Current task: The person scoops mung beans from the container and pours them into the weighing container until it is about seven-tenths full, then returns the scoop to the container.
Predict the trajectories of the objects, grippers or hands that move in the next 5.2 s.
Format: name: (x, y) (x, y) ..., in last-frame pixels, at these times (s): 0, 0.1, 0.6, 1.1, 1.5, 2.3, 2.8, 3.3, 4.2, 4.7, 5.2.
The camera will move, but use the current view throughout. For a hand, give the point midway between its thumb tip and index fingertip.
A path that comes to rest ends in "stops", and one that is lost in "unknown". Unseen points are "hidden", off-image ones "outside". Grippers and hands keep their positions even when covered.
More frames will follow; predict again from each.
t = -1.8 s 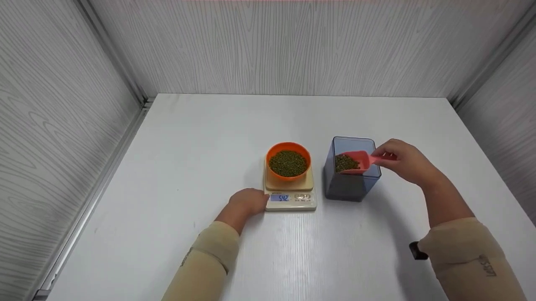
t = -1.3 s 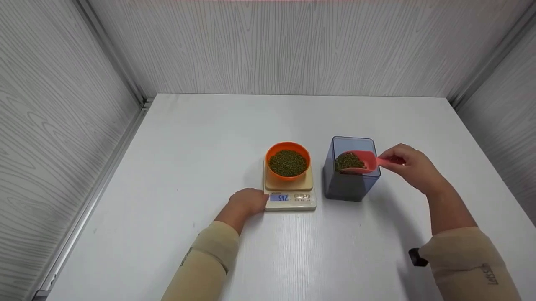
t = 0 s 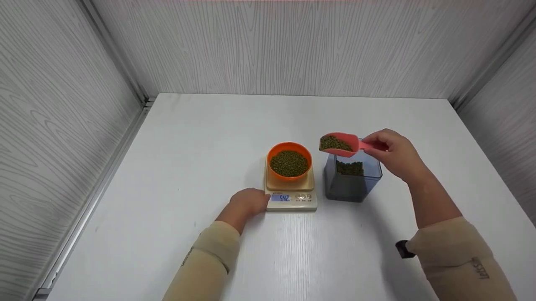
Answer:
red plastic scoop: (348, 145) (342, 145) (333, 146) (327, 144) (320, 143) (310, 145) (307, 151) (317, 153) (349, 139) (365, 150) (358, 164)
right hand: (359, 143) (354, 143) (343, 143) (337, 141) (330, 140) (318, 142) (317, 146) (326, 148) (363, 134) (379, 142) (365, 155)

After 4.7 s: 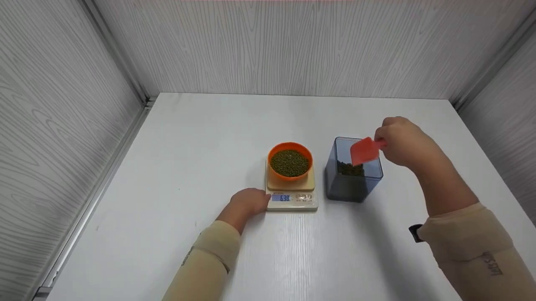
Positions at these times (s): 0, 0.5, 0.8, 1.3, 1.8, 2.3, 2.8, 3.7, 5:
red plastic scoop: (366, 150) (358, 164) (353, 167) (354, 170) (351, 167) (357, 163) (365, 161) (364, 150) (302, 147)
right hand: (379, 142) (366, 155) (358, 157) (359, 162) (356, 161) (365, 157) (375, 155) (377, 148) (310, 143)

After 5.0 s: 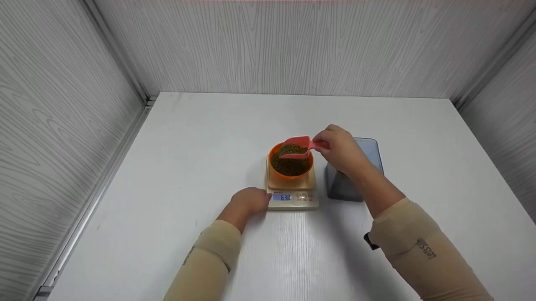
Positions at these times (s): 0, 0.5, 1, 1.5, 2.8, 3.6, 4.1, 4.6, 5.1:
red plastic scoop: (302, 146) (306, 147) (312, 145) (317, 145) (358, 159) (350, 169) (351, 167) (357, 162) (363, 160)
right hand: (311, 142) (315, 142) (321, 140) (328, 139) (369, 150) (354, 164) (357, 162) (366, 156) (372, 155)

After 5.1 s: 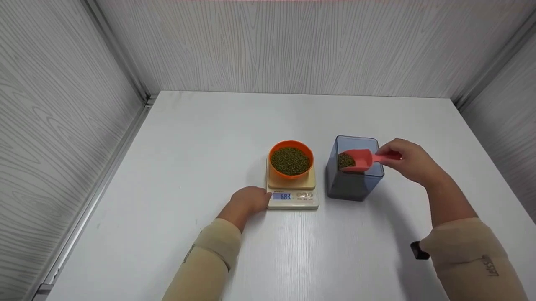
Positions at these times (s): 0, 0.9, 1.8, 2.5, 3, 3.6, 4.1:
red plastic scoop: (363, 160) (372, 158) (318, 151) (310, 154) (319, 152) (321, 145) (315, 143)
right hand: (373, 154) (383, 154) (330, 146) (321, 150) (330, 148) (333, 142) (325, 141)

